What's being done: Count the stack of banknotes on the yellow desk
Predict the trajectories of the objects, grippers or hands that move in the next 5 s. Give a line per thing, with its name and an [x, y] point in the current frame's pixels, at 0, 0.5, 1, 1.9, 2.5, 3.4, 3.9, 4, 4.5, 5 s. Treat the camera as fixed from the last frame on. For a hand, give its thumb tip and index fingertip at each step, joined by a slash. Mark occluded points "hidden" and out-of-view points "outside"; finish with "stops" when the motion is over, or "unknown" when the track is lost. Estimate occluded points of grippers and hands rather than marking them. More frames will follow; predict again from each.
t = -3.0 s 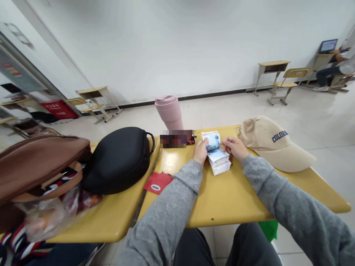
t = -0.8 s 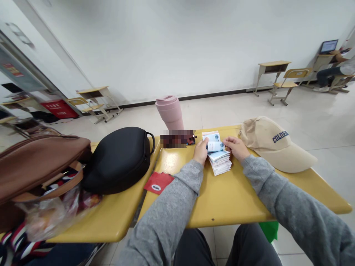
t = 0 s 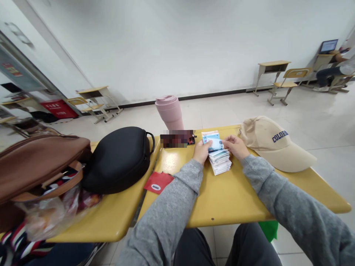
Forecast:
left hand: [214, 140]/[213, 140] [213, 139]/[213, 140] [208, 136]/[209, 141] [208, 136]/[211, 140] [213, 139]/[213, 140] [209, 136]/[210, 140] stops

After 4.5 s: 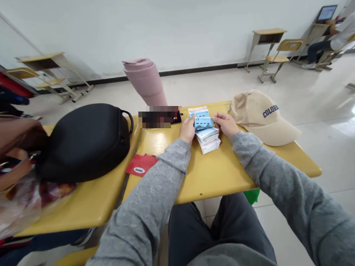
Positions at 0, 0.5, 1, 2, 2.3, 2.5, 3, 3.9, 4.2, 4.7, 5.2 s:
left hand: [196, 114]/[197, 119] [197, 113]/[198, 117] [203, 118]/[201, 116] [197, 113]/[199, 118] [198, 114]/[199, 119] [198, 114]/[199, 118] [200, 115]/[200, 117] [204, 118]/[202, 117] [197, 113]/[198, 117] stops

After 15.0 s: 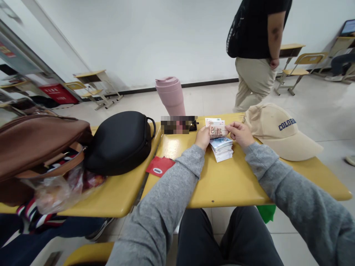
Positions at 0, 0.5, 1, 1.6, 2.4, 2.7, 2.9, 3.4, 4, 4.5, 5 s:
right hand: [226, 126]/[229, 130] [225, 127]/[229, 130] [225, 127]/[229, 131] [224, 128]/[229, 130] [226, 128]/[230, 131] [226, 128]/[230, 130] [226, 127]/[229, 130] [225, 126]/[228, 132] [224, 130]/[229, 126] [221, 136]/[223, 127] [223, 130]/[225, 130]

